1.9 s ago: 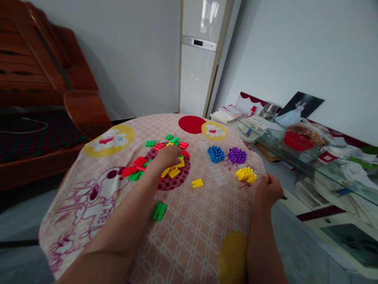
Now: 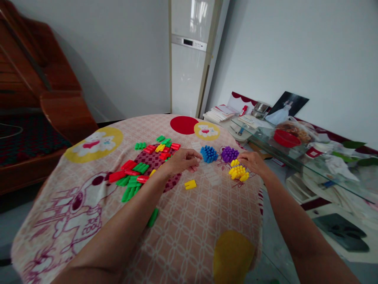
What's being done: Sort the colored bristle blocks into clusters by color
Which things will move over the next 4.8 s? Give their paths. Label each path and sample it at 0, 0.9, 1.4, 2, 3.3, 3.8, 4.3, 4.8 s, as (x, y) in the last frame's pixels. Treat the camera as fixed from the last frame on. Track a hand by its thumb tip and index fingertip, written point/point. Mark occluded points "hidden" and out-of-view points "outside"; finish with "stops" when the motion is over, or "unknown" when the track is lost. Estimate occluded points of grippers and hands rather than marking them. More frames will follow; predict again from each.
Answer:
yellow bristle block: (160, 148) (160, 148) (158, 150) (213, 177) (227, 178) (241, 177) hidden hidden
yellow bristle block: (190, 185) (190, 185) (190, 185) (190, 185) (190, 185) (190, 185) (192, 185) (211, 184)
left hand: (201, 162)/(201, 160) (152, 142)/(155, 140) (158, 153)/(164, 149) (214, 175)/(213, 172) (211, 177)/(211, 176) (194, 165)/(196, 162) (190, 188)/(192, 183) (209, 182)/(210, 180)
right hand: (239, 160)/(237, 162) (221, 181)/(218, 185) (214, 186)/(211, 188) (217, 184)/(213, 182) (230, 181)/(232, 177) (239, 181)/(241, 176) (242, 182)/(241, 175) (210, 187)/(209, 186)

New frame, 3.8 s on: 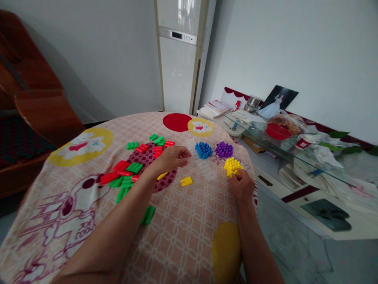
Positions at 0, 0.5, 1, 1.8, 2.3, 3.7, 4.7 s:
yellow bristle block: (186, 181) (187, 182) (206, 179) (227, 169) (229, 170) hidden hidden
yellow bristle block: (157, 167) (157, 167) (157, 167) (157, 167) (157, 167) (207, 179) (224, 163)
left hand: (189, 162)/(190, 159) (185, 185)/(188, 179) (204, 177)/(205, 176) (205, 177)/(210, 172) (197, 173)/(202, 170) (206, 175)/(209, 175) (190, 157)/(192, 155)
right hand: (234, 175)/(235, 169) (236, 175)/(235, 169) (206, 183)/(205, 182) (228, 170)/(226, 171) (228, 169)/(229, 167) (211, 180)/(209, 179) (225, 163)/(227, 164)

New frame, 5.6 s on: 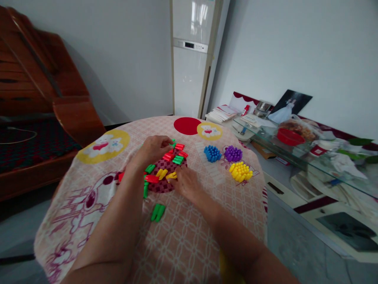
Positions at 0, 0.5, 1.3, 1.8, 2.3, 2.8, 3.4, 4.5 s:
yellow bristle block: (172, 176) (227, 180) (247, 178) hidden hidden hidden hidden hidden
yellow bristle block: (162, 174) (162, 174) (162, 174) (162, 174) (166, 168) (214, 174) (218, 175) hidden
left hand: (171, 147)/(173, 146) (172, 147)/(173, 146) (172, 147)/(172, 145) (158, 158)/(159, 156) (172, 164)/(174, 162) (214, 172)/(217, 171) (211, 178)/(215, 172) (213, 180)/(216, 177)
right hand: (169, 178)/(174, 176) (230, 182)/(229, 182) (252, 175)/(247, 177) (236, 175)/(233, 176) (214, 183)/(211, 184) (216, 180)/(213, 184) (220, 180)/(217, 179) (228, 181)/(227, 184)

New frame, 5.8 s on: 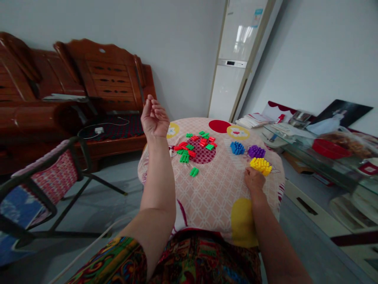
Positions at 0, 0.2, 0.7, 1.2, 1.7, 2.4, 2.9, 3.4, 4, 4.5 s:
green bristle block: (210, 147) (210, 147) (210, 147) (210, 147) (210, 147) (210, 147) (206, 149) (211, 155) stops
left hand: (151, 103)/(153, 98) (169, 131)/(170, 131) (195, 154)/(196, 154) (208, 134)/(205, 130) (214, 137)/(210, 135) (197, 135)/(196, 134) (197, 148)/(201, 145) (200, 149)/(203, 145) (178, 144)/(178, 142) (187, 144)/(183, 146)

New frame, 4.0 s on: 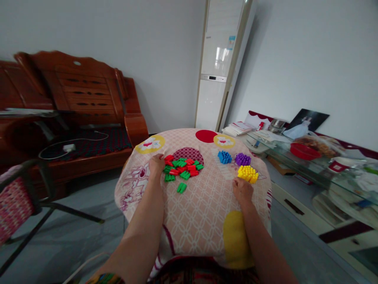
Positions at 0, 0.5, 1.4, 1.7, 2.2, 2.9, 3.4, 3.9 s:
red bristle block: (168, 159) (171, 161) (222, 174) (226, 167) (228, 168) stops
red bristle block: hidden hidden hidden hidden hidden (172, 160) (218, 169) (224, 167)
left hand: (164, 158)/(164, 155) (173, 158)/(169, 159) (220, 171)/(220, 172) (210, 172)/(214, 169) (198, 166)/(201, 163) (175, 162)/(176, 160) (214, 167)/(220, 164) (223, 169)/(226, 163)
right hand: (235, 181)/(234, 183) (235, 181)/(234, 184) (224, 176)/(222, 175) (228, 170)/(227, 169) (229, 171)/(230, 170) (231, 172)/(229, 170) stops

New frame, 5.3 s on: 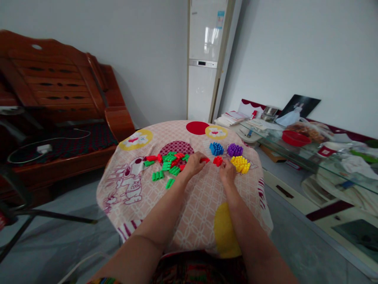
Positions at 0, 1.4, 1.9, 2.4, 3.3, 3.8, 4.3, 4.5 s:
red bristle block: (204, 160) (214, 163) hidden hidden hidden hidden hidden hidden
red bristle block: hidden hidden (176, 149) (209, 155) (214, 160) hidden hidden hidden
red bristle block: hidden hidden hidden hidden hidden (170, 166) (169, 166) (180, 154)
left hand: (204, 162)/(208, 161) (198, 158)/(201, 150) (178, 151)/(179, 148) (207, 157)/(210, 152) (197, 155)/(199, 150) (170, 161)/(169, 158) (172, 164)/(171, 163) (181, 158)/(181, 153)

